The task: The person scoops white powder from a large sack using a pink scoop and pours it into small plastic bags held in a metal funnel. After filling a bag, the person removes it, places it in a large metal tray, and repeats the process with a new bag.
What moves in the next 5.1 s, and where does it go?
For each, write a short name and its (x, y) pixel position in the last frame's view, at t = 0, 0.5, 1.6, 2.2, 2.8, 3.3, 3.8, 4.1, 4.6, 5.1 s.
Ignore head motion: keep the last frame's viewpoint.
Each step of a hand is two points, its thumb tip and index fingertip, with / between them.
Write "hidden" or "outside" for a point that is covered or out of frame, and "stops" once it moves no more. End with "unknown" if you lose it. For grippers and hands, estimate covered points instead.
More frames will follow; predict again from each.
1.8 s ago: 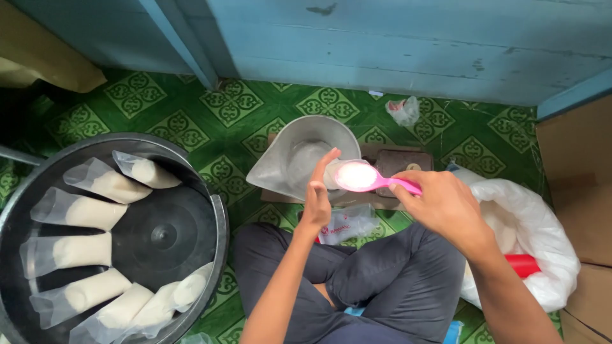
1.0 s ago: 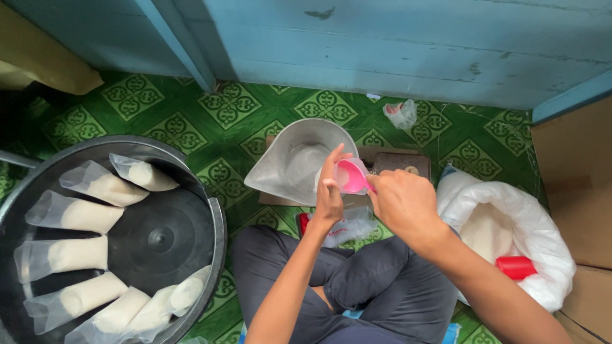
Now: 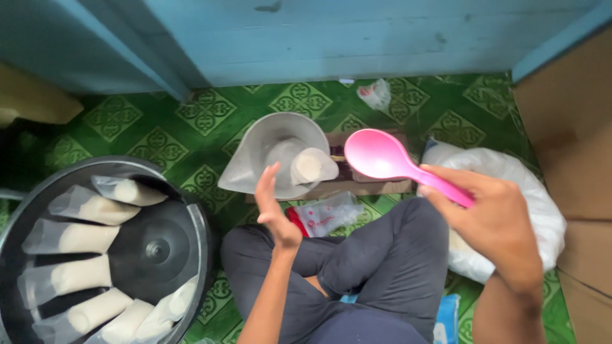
pink plastic scoop: (400, 165) (494, 204) (483, 221) (484, 222) (509, 218) (511, 196) (416, 189) (363, 188) (340, 179) (332, 170)
left hand: (260, 220)/(270, 170) (352, 271)/(352, 260) (380, 282)/(366, 266) (383, 286)/(366, 267) (369, 273)/(357, 259) (343, 239)/(339, 226) (290, 210)/(301, 200) (281, 179)/(287, 151) (280, 182)/(306, 146) (279, 178)/(307, 143)
right hand: (423, 191)/(424, 168) (502, 228)/(504, 219) (484, 243)/(486, 231) (496, 246)/(490, 238) (518, 243)/(524, 233) (542, 224)/(544, 202) (448, 207)/(444, 188) (388, 201)/(385, 185) (363, 187)/(361, 178) (347, 174)/(349, 168)

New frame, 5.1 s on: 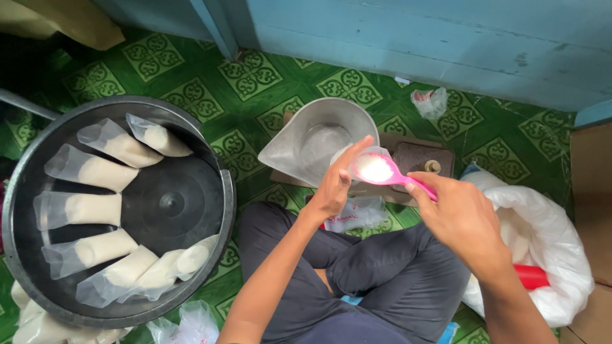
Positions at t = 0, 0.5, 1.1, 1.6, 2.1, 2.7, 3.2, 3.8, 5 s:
pink plastic scoop: (392, 176) (377, 168) (391, 172) (491, 206) (533, 259) (488, 241) (508, 259) (509, 257) (531, 236)
left hand: (344, 172)/(372, 140) (339, 170)/(372, 135) (328, 178)/(363, 136) (334, 228)/(344, 183) (369, 294)/(363, 274) (376, 306)/(366, 279) (380, 306)/(367, 279) (381, 308)/(369, 281) (380, 235)/(382, 228)
right hand: (412, 185)/(410, 178) (393, 176)/(398, 183) (415, 183)/(413, 178) (520, 231)/(513, 218) (535, 285)/(539, 275) (477, 266)/(484, 251) (503, 281)/(507, 270) (511, 284)/(505, 276) (560, 273)/(563, 250)

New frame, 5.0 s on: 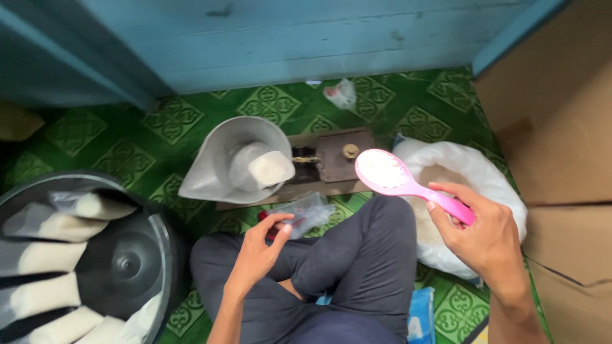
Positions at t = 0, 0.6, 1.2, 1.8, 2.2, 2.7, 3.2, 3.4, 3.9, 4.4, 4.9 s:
pink plastic scoop: (406, 184) (300, 182) (276, 166) (271, 165) (270, 168) (270, 168) (328, 169) (391, 170) (454, 227) (428, 208) (442, 219)
left hand: (290, 227)/(295, 220) (228, 179)/(235, 156) (223, 168)/(264, 145) (223, 168)/(264, 144) (221, 167)/(264, 143) (209, 174)/(249, 141) (208, 225)/(225, 184) (263, 239)/(270, 217) (339, 290)/(326, 267) (350, 294)/(326, 266) (350, 295)/(326, 266)
right hand: (435, 208)/(433, 187) (322, 188)/(319, 178) (292, 168)/(295, 165) (282, 165)/(290, 167) (283, 167)/(291, 168) (284, 168)/(293, 168) (349, 179)/(351, 173) (417, 186)/(415, 178) (460, 248)/(459, 237) (426, 233)/(424, 223) (446, 240)/(448, 230)

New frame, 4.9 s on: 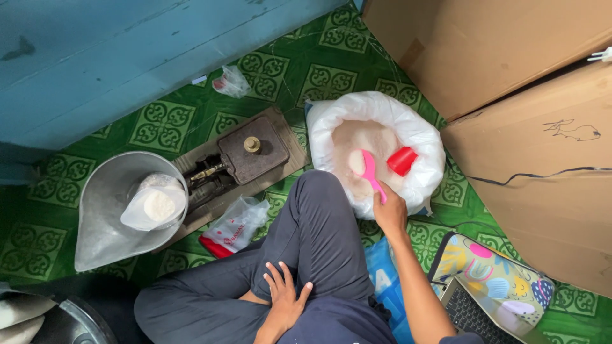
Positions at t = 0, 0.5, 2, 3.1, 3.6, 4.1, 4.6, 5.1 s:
pink plastic scoop: (369, 173) (367, 171) (366, 165) (144, 230) (135, 218) (149, 211) (146, 214) (168, 202)
left hand: (309, 282)/(280, 262) (310, 283)/(281, 262) (301, 284)/(283, 263) (100, 270)/(97, 232) (97, 282)/(108, 219) (90, 281)/(106, 216) (82, 287)/(100, 220) (93, 311)/(99, 250)
right hand: (378, 192)/(378, 180) (384, 188)/(378, 193) (384, 185)/(386, 174) (153, 231)/(174, 216) (144, 220)/(158, 205) (171, 214)/(170, 205) (175, 218)/(177, 211) (198, 214)/(188, 191)

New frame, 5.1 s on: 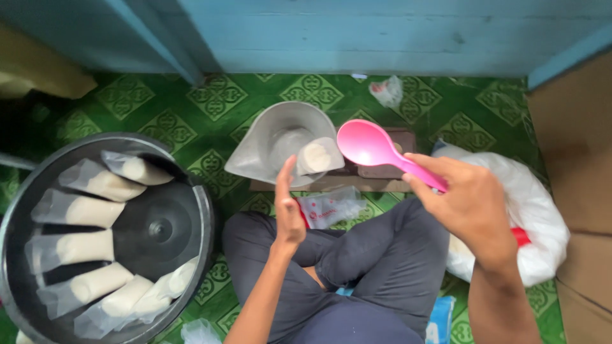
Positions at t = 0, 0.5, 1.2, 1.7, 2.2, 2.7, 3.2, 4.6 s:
pink plastic scoop: (387, 155) (506, 197) (469, 220) (481, 235) (483, 229) (491, 233) (497, 234) (359, 174)
left hand: (287, 202)/(292, 161) (352, 254)/(350, 243) (367, 277)/(348, 242) (362, 276)/(345, 242) (364, 276)/(347, 241) (364, 275)/(348, 242) (363, 274)/(349, 241) (282, 195)/(287, 163)
right hand: (409, 176)/(409, 156) (515, 224)/(516, 213) (461, 241)/(478, 216) (485, 253)/(486, 246) (491, 253)/(489, 267) (499, 252)/(496, 250) (497, 254)/(498, 249) (385, 190)/(377, 175)

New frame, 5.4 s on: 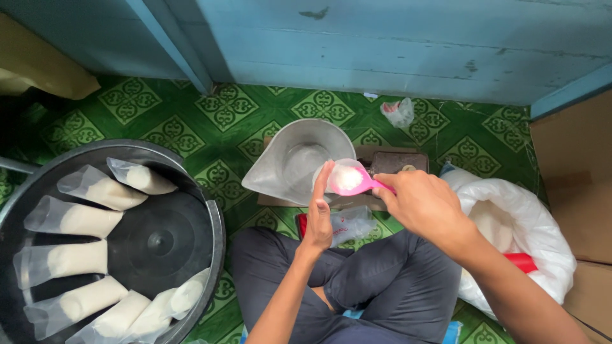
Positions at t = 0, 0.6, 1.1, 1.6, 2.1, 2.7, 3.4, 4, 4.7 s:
pink plastic scoop: (362, 182) (354, 181) (360, 180) (476, 217) (491, 272) (470, 262) (477, 285) (485, 313) (485, 313)
left hand: (316, 202)/(329, 162) (311, 202)/(325, 162) (306, 208)/(322, 165) (313, 251)/(318, 224) (331, 294)/(319, 285) (338, 308)/(321, 286) (342, 323)/(325, 305) outside/(354, 328) outside/(366, 343)
right hand: (382, 189)/(375, 179) (369, 181)/(379, 190) (378, 182)/(383, 189) (501, 240)/(494, 225) (499, 298)/(490, 282) (463, 282)/(462, 275) (493, 282)/(486, 280) outside outside

